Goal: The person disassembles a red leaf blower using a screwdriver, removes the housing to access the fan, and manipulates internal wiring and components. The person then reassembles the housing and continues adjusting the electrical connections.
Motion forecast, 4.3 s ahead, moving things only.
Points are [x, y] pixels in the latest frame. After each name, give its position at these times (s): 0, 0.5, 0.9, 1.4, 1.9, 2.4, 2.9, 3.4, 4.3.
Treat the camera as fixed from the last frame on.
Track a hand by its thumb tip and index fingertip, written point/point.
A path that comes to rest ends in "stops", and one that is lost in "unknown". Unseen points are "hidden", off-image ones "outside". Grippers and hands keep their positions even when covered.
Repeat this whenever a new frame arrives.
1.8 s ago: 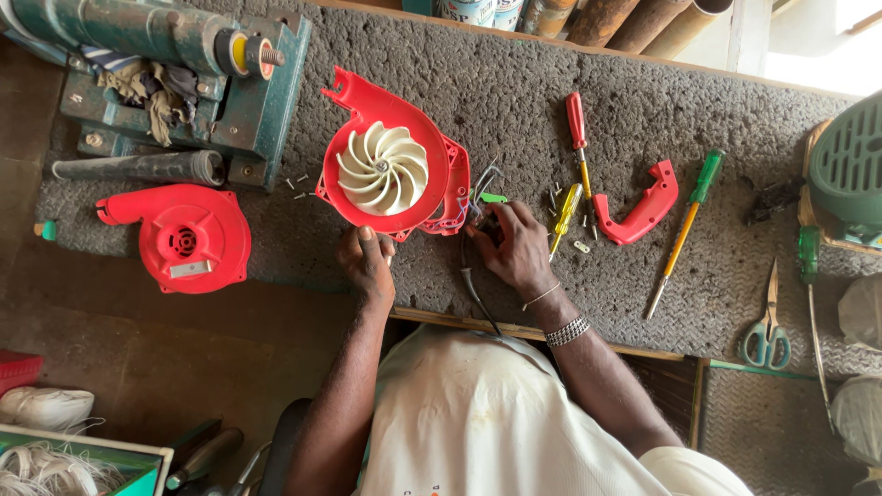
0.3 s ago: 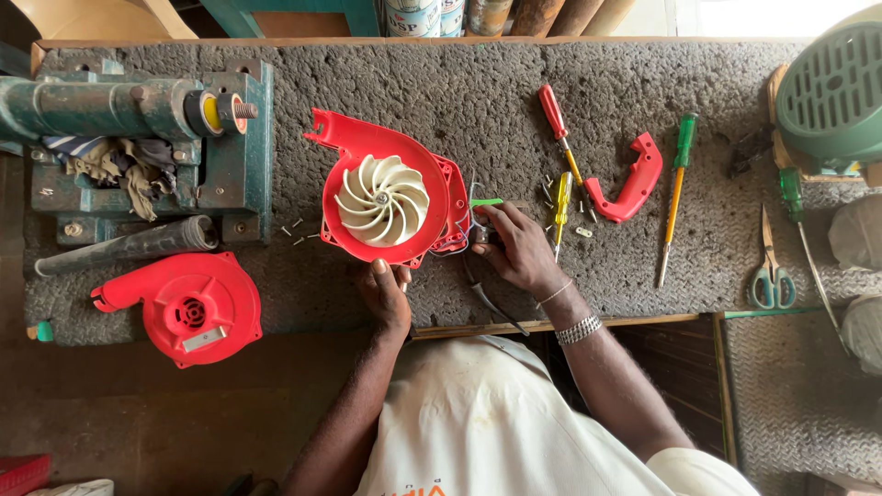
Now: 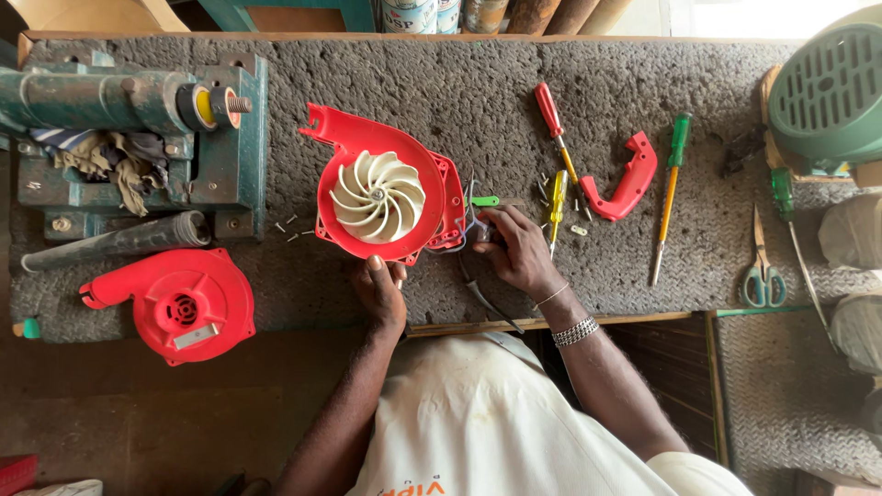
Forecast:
left hand: [371, 260]/[397, 272] [375, 263]/[400, 273] [371, 262]/[397, 269] [372, 261]/[398, 269] [369, 261]/[396, 268] [371, 261]/[396, 269] [420, 264]/[416, 270] [417, 248]/[412, 250] [413, 245]/[408, 241]
right hand: [475, 249]/[482, 215] [471, 260]/[482, 227] [468, 256]/[479, 223] [470, 258]/[478, 219] [472, 254]/[479, 219] [467, 258]/[479, 225] [467, 266]/[478, 237] stops

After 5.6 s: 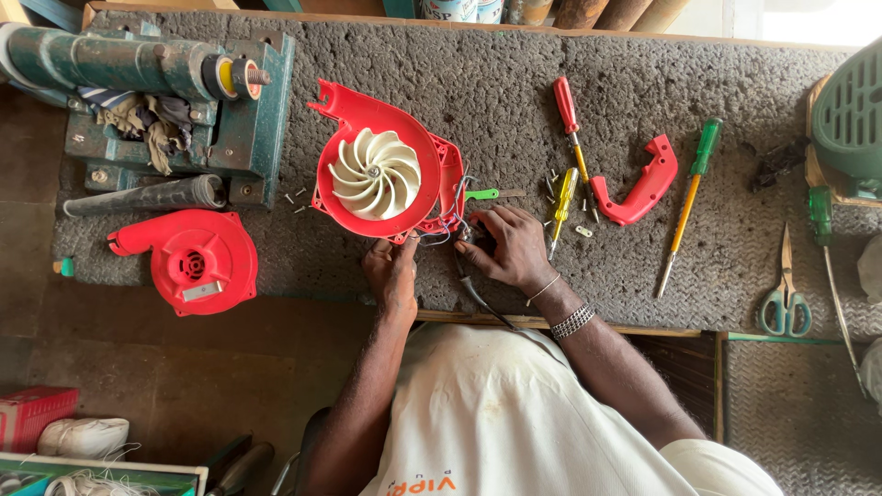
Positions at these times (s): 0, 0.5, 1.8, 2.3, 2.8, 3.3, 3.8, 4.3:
left hand: [415, 233]/[411, 238] [412, 233]/[407, 236] [412, 231]/[407, 235] [396, 231]/[396, 240] [401, 228]/[396, 238] [399, 224]/[388, 224] [398, 225]/[385, 219] [400, 229]/[411, 238]

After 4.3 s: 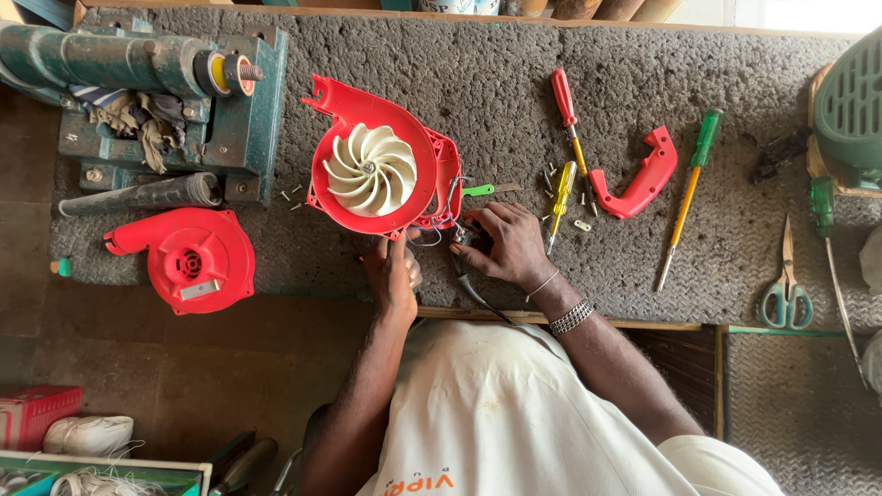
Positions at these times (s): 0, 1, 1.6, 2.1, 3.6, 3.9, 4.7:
left hand: [399, 226]/[411, 235] [401, 226]/[402, 232] [399, 224]/[406, 232] [395, 225]/[396, 224] [393, 222]/[387, 224] [402, 226]/[401, 226] [401, 229]/[402, 231]

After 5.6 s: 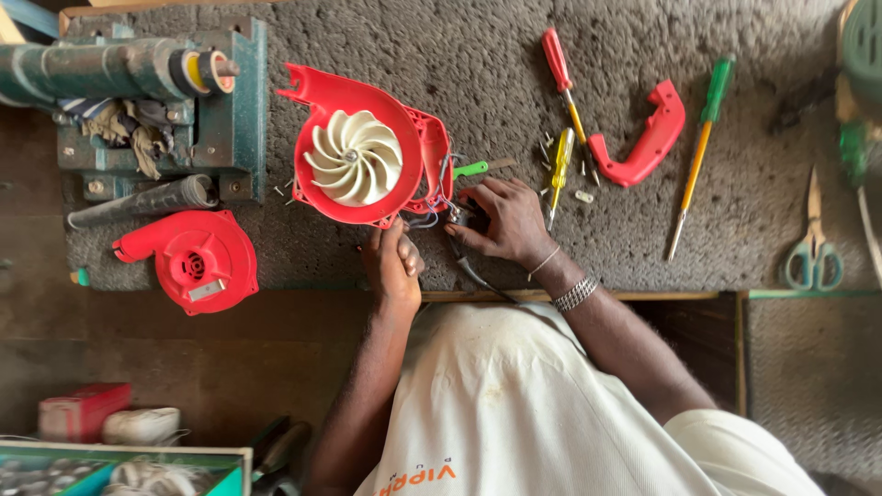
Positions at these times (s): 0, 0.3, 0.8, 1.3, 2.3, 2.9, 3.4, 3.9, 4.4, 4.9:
small black switch with wires and cord: [462, 215] [465, 214] [459, 217] [459, 219] [460, 213] [461, 222] [460, 220] [459, 229] stops
left hand: [395, 218]/[401, 227] [382, 208]/[386, 215] [386, 212]/[387, 216] [390, 215]/[388, 220] [393, 213]/[399, 220] [390, 214]/[398, 223] [391, 216]/[400, 226] [473, 240]/[451, 239] [479, 240]/[456, 246] [479, 241]/[459, 245]
right hand: [451, 233]/[466, 198] [456, 230]/[470, 195] [451, 234]/[463, 197] [449, 237]/[462, 198] [450, 232]/[464, 205] [450, 239]/[465, 212] [452, 237]/[464, 210] [463, 243]/[466, 208] stops

